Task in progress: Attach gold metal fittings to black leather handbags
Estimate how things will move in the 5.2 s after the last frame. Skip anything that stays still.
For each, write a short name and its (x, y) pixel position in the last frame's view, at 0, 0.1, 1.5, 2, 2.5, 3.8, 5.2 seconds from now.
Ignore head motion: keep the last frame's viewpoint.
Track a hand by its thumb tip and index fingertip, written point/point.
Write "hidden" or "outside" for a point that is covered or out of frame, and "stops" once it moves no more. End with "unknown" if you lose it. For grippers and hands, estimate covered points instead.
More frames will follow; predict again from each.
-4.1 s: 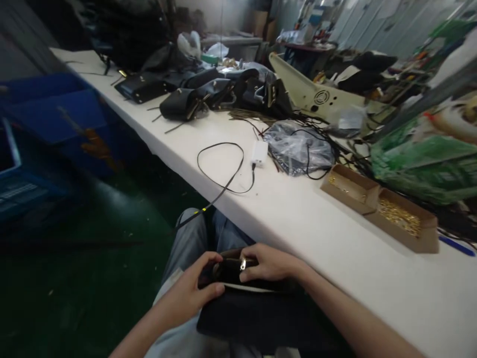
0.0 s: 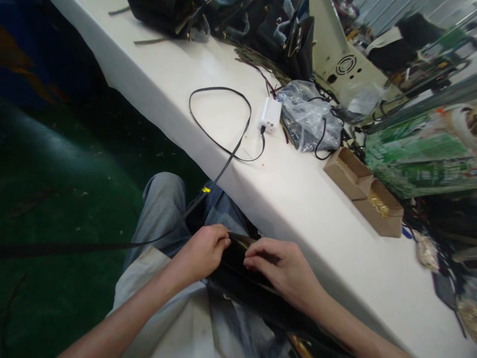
black leather handbag: (257, 293) (254, 293) (249, 301) (255, 307) (250, 298) (251, 300) (239, 282)
left hand: (229, 239)/(231, 252) (227, 240)/(232, 253) (225, 248)/(233, 257) (229, 263)/(235, 272) (226, 261)/(239, 256) (225, 257)/(238, 246) (224, 254)/(232, 242)
right hand: (245, 260)/(244, 267) (242, 252)/(237, 256) (237, 246)/(230, 252) (237, 257)/(231, 261) (243, 261)/(233, 272) (233, 273)/(229, 271) (235, 255)/(230, 260)

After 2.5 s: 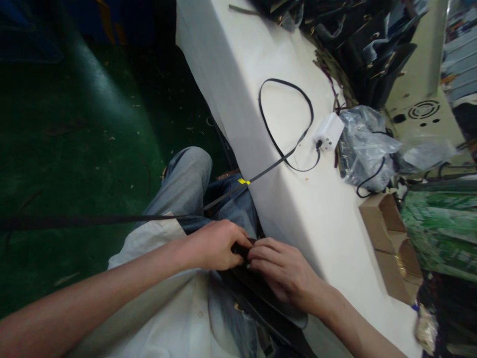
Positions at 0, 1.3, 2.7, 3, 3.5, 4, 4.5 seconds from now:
black leather handbag: (261, 303) (259, 305) (250, 283) (248, 283) (247, 286) (248, 288) (253, 306)
left hand: (242, 257)/(255, 258) (241, 253)/(257, 248) (243, 251)/(248, 241) (240, 249)/(247, 241) (241, 258)/(243, 250) (242, 262)/(239, 256) (234, 248)/(230, 241)
right hand: (262, 265)/(250, 271) (250, 272)/(241, 268) (254, 256)/(248, 258) (253, 253)/(241, 252) (256, 266)/(247, 264) (256, 265)/(249, 266) (244, 258)/(239, 260)

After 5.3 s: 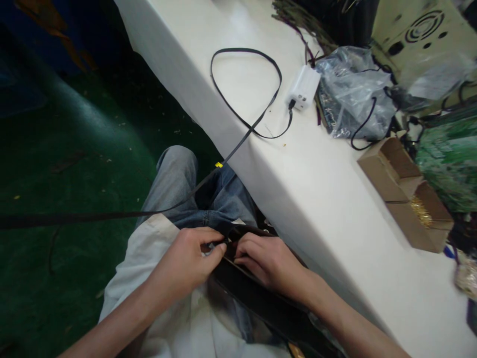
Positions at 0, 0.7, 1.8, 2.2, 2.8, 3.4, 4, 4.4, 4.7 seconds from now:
black leather handbag: (257, 293) (259, 294) (256, 267) (253, 258) (246, 265) (243, 272) (244, 266) (252, 255) (250, 257)
small gold metal fitting: hidden hidden (234, 228) (235, 231) (239, 237) (237, 241) (245, 236) (258, 241) (258, 246)
left hand: (227, 245)/(230, 254) (233, 236)/(235, 250) (232, 222)/(229, 235) (234, 223)/(228, 236) (236, 236)/(233, 247) (231, 251)/(233, 242) (230, 265)/(244, 239) (233, 273)/(259, 269) (223, 282)/(254, 266)
right hand: (240, 258)/(238, 262) (245, 256)/(234, 253) (248, 235)/(233, 237) (247, 238)/(235, 239) (253, 244)/(239, 242) (242, 242)/(233, 246) (259, 241)/(246, 246) (267, 250)/(261, 254) (269, 252)/(263, 259)

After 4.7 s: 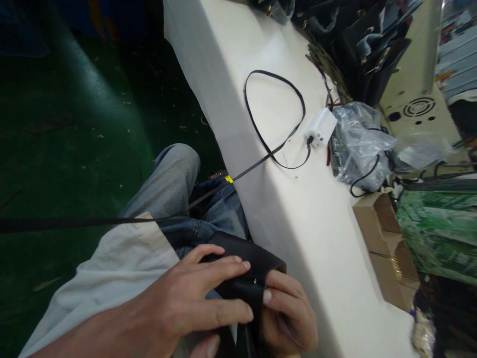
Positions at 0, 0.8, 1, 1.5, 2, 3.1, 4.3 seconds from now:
black leather handbag: (247, 295) (245, 308) (241, 310) (237, 315) (231, 316) (232, 321) (227, 327)
small gold metal fitting: (255, 281) (249, 285) (247, 287) (242, 290) (238, 294) hidden hidden
left hand: (213, 323)/(256, 313) (209, 310)/(269, 289) (208, 303)/(261, 290) (196, 303)/(246, 298) (233, 283)/(236, 283) (236, 279)/(267, 270) (227, 295)/(239, 305)
right hand: (266, 290)/(259, 299) (261, 295)/(251, 302) (256, 290)/(246, 292) (254, 295)/(245, 300) (243, 305)/(237, 305) (253, 294)/(247, 302) (246, 302)/(244, 291)

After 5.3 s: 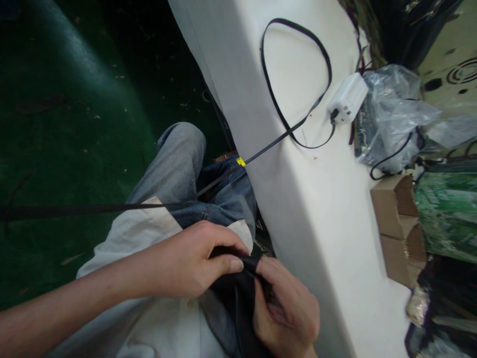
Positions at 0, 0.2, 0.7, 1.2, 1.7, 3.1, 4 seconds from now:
black leather handbag: (238, 308) (246, 310) (255, 312) (249, 305) (247, 308) (239, 298) (228, 293)
left hand: (242, 265)/(258, 259) (233, 255)/(270, 240) (240, 258)/(257, 226) (234, 252)/(241, 232) (239, 272)/(243, 244) (203, 240)/(214, 241) (189, 245)/(192, 240)
right hand: (258, 277)/(247, 271) (250, 263)/(244, 260) (237, 246)/(232, 251) (231, 241)/(233, 243) (234, 253)/(237, 256) (226, 258)/(221, 253) (207, 251)/(209, 250)

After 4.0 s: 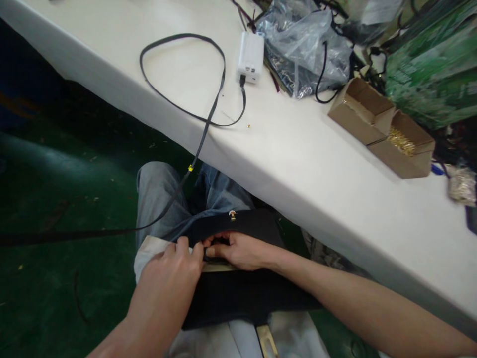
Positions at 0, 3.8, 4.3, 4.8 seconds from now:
black leather handbag: (242, 278) (215, 271) (221, 266) (222, 268)
left hand: (191, 258)/(196, 252) (172, 269)/(182, 260) (177, 275)/(186, 264) (177, 265)/(183, 262)

